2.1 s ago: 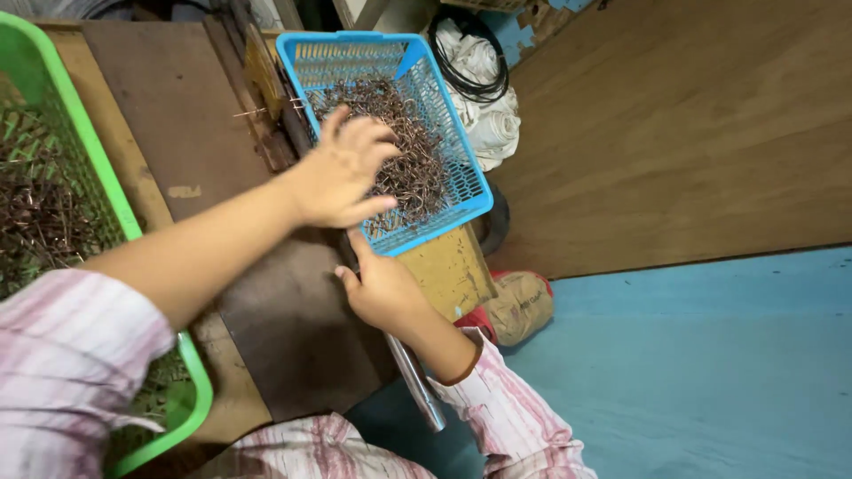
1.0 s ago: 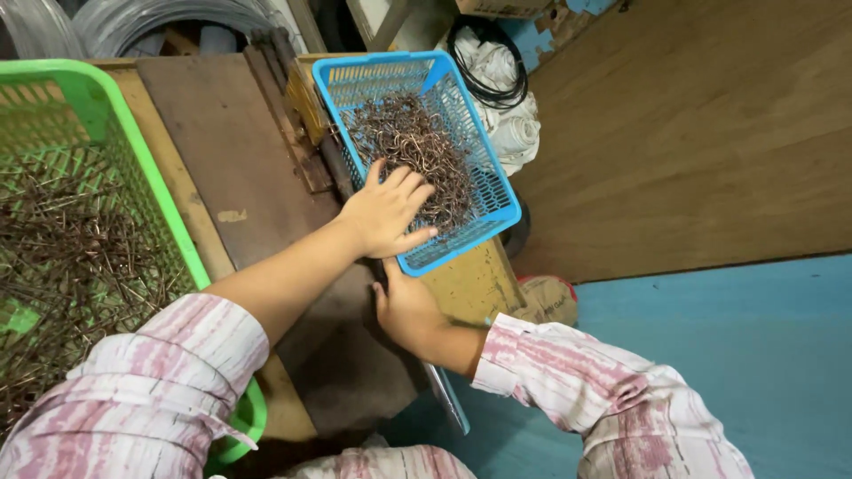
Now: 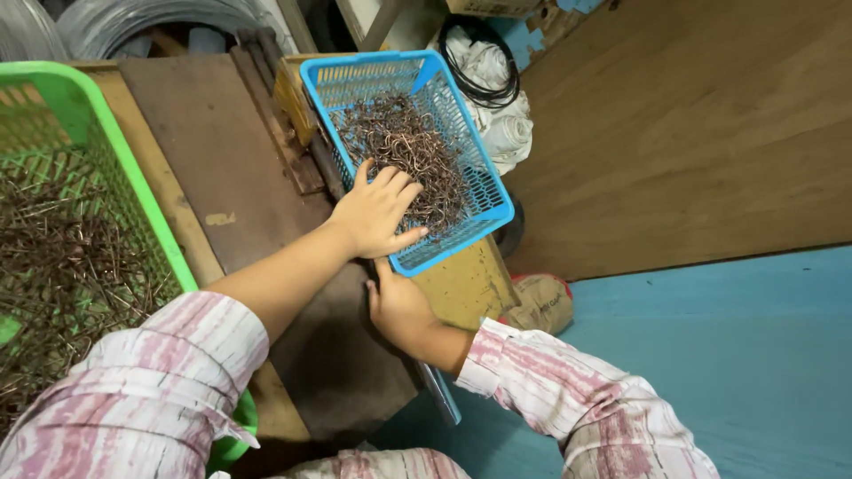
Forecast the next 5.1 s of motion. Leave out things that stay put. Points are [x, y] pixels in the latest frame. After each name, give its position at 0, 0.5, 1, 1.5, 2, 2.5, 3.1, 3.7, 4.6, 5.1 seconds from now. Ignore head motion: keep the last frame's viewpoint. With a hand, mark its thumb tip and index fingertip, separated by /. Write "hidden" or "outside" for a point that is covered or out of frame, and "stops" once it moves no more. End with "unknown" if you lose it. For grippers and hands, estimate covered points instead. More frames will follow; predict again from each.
long metal press lever: [369, 265] [369, 264] [366, 262] [363, 261] [363, 258] [362, 259] [408, 225] [375, 259] [365, 254] [362, 252]
left hand: [425, 233]/[418, 191] [419, 226]/[411, 190] [277, 144]/[260, 135] [272, 144]/[268, 136] [277, 146]/[276, 138] [281, 147]/[276, 142] [283, 164]/[283, 161] [305, 187]/[300, 179] [258, 212]/[208, 209] [287, 302]/[320, 265]
right hand: [369, 285]/[376, 262] [369, 283]/[374, 257] [367, 293]/[367, 237] [365, 295]/[364, 239] [370, 293]/[367, 240] [368, 294]/[368, 239] [398, 258]/[389, 176] [378, 293]/[378, 235] [369, 286]/[369, 233] [366, 287]/[365, 233]

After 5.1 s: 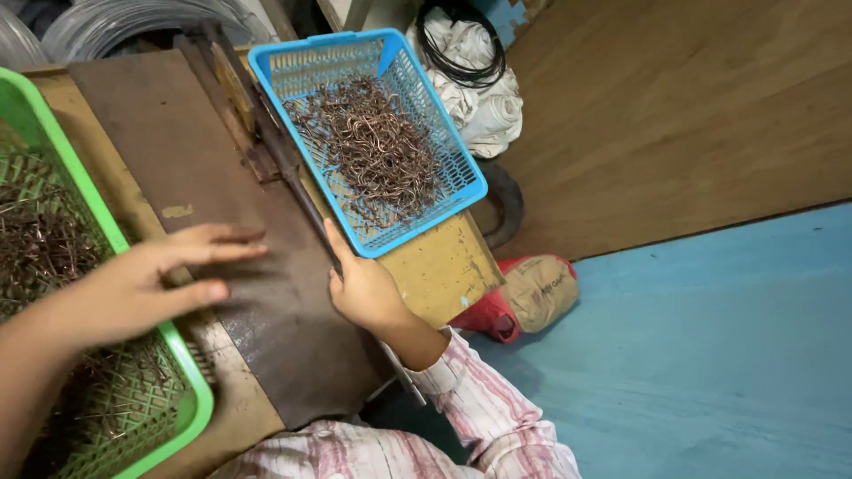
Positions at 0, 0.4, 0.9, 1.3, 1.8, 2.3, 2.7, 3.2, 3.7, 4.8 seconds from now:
long metal press lever: [328, 239] [326, 243] [349, 239] [351, 227] [351, 230] [350, 232] [348, 230] [348, 231] [349, 230] [344, 240]
short copper wire pieces: hidden hidden hidden hidden hidden hidden hidden hidden [26, 275] [200, 140]
left hand: [229, 291]/[266, 253] [68, 274]/[14, 242] [119, 310]/outside [137, 319]/[55, 309] [105, 321]/[67, 317] [43, 293]/outside [26, 288]/outside [35, 275]/[45, 264] outside/[22, 271] [168, 165]/[181, 155]
right hand: [334, 275]/[329, 220] [324, 275]/[330, 217] [344, 255]/[346, 205] [350, 250]/[350, 200] [351, 254]/[351, 203] [349, 255]/[349, 204] [347, 254]/[347, 204] [346, 255]/[346, 203] [348, 255]/[348, 204] [339, 266]/[333, 205]

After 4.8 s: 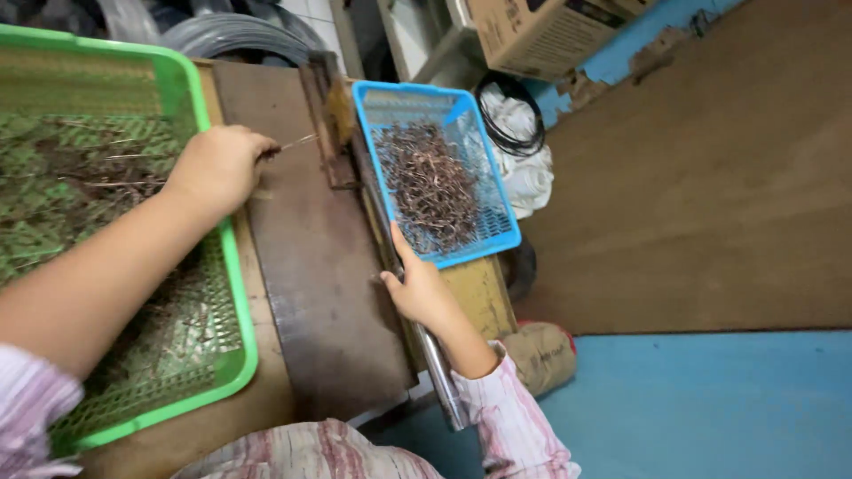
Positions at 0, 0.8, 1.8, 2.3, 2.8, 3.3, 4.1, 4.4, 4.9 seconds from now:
short copper wire pieces: [293, 144] [309, 140] [326, 145] [335, 140] [334, 140] [335, 140] [335, 140] [335, 140] hidden
left hand: [260, 158]/[272, 152] [267, 157]/[276, 151] [300, 148]/[314, 143] [309, 146]/[327, 141] [308, 146]/[327, 140] [306, 143]/[306, 117] [439, 237]/[448, 203] [441, 241]/[447, 206] [438, 246]/[447, 211]
right hand: [384, 277]/[391, 223] [395, 273]/[396, 213] [399, 276]/[404, 216] [383, 285]/[391, 230] [378, 285]/[386, 233] [378, 282]/[386, 231] [374, 279]/[383, 254] [372, 289]/[387, 261] [377, 287]/[387, 260]

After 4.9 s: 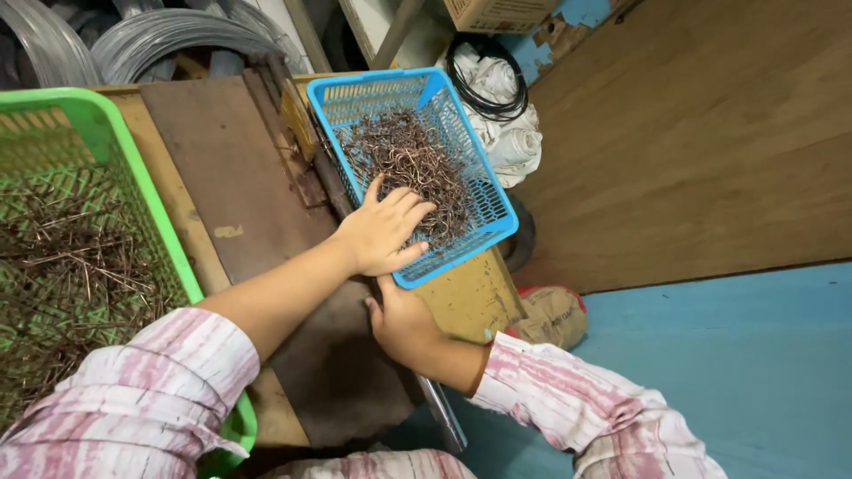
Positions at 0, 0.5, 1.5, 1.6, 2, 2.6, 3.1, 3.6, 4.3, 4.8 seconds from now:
long metal press lever: [373, 282] [370, 280] [365, 270] [363, 272] [362, 265] [390, 259] [384, 269] [368, 269] stops
short copper wire pieces: hidden hidden hidden hidden hidden hidden [306, 179] [288, 188] hidden hidden
left hand: [426, 249]/[430, 209] [421, 250]/[426, 210] [287, 155]/[271, 126] [274, 145]/[271, 139] [284, 164]/[263, 154] [277, 171]/[276, 165] [293, 214]/[288, 209] [286, 209]/[278, 204] [264, 233]/[219, 110] [180, 327]/[49, 259]
right hand: [368, 302]/[374, 271] [366, 301]/[373, 276] [365, 311]/[364, 255] [368, 311]/[364, 256] [369, 308]/[366, 253] [382, 294]/[376, 214] [381, 305]/[385, 236] [366, 305]/[374, 252] stops

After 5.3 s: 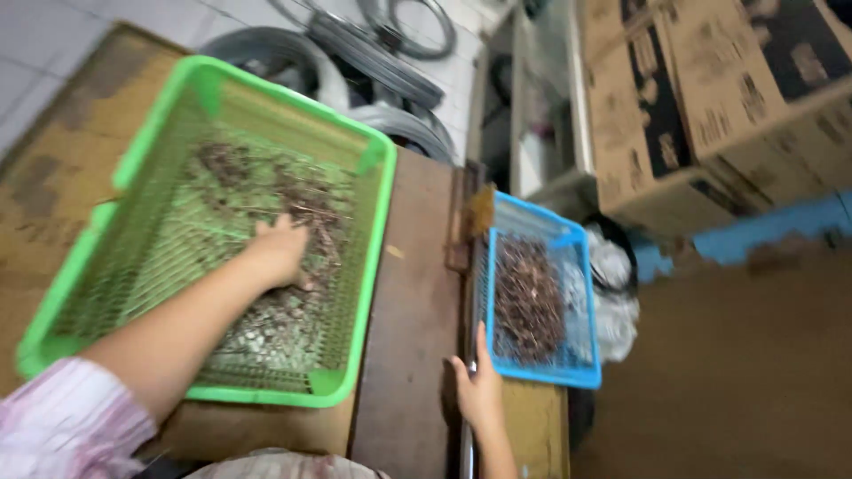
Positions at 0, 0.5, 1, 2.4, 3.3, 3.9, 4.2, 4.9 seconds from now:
long metal press lever: [473, 353] [475, 339] [474, 345] [474, 348] [507, 344] [510, 342] [507, 344] [475, 347]
short copper wire pieces: hidden hidden hidden [340, 230] [445, 229] [455, 231] [455, 233] [462, 235]
left hand: [312, 293]/[302, 238] [312, 275]/[303, 254] [300, 269]/[306, 262] [338, 230]/[336, 218] [412, 219]/[409, 227] [437, 231]/[440, 226] [442, 235]/[446, 229] [446, 237]/[450, 229]
right hand: [455, 358]/[483, 323] [459, 354]/[486, 317] [457, 358]/[485, 322] [459, 361]/[485, 323] [493, 366]/[509, 313] [494, 366]/[509, 314] [490, 366]/[507, 313] [467, 369]/[485, 325]

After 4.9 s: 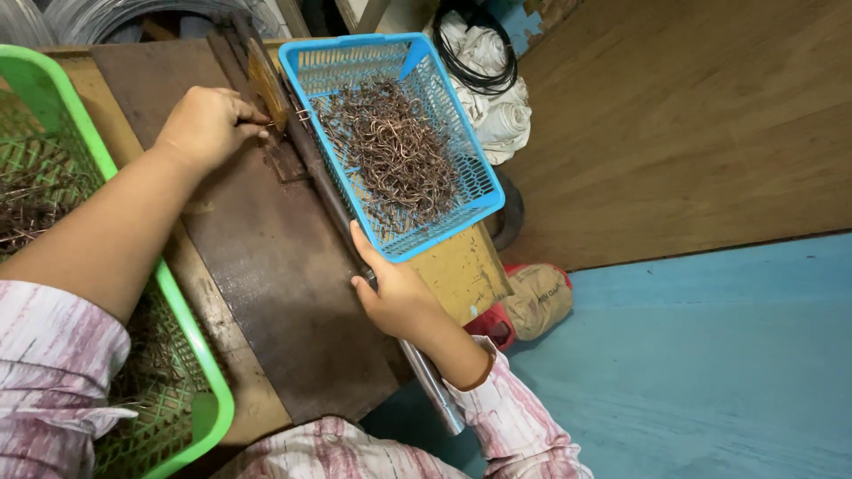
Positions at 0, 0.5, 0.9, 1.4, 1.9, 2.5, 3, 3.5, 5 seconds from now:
short copper wire pieces: [276, 122] [272, 124] [272, 124] [272, 124] hidden hidden hidden hidden [306, 155]
left hand: [266, 132]/[266, 118] [264, 129]/[237, 86] [400, 217]/[400, 175] [407, 221]/[403, 180] [408, 226]/[406, 187] [407, 229]/[404, 195] [401, 227]/[398, 195] [260, 133]/[248, 127] [296, 192]/[290, 181]
right hand: [358, 282]/[354, 221] [357, 279]/[353, 219] [357, 280]/[356, 242] [354, 280]/[359, 242] [356, 276]/[360, 243] [355, 276]/[361, 243] [354, 275]/[358, 245] [358, 285]/[360, 229] [362, 289]/[361, 232]

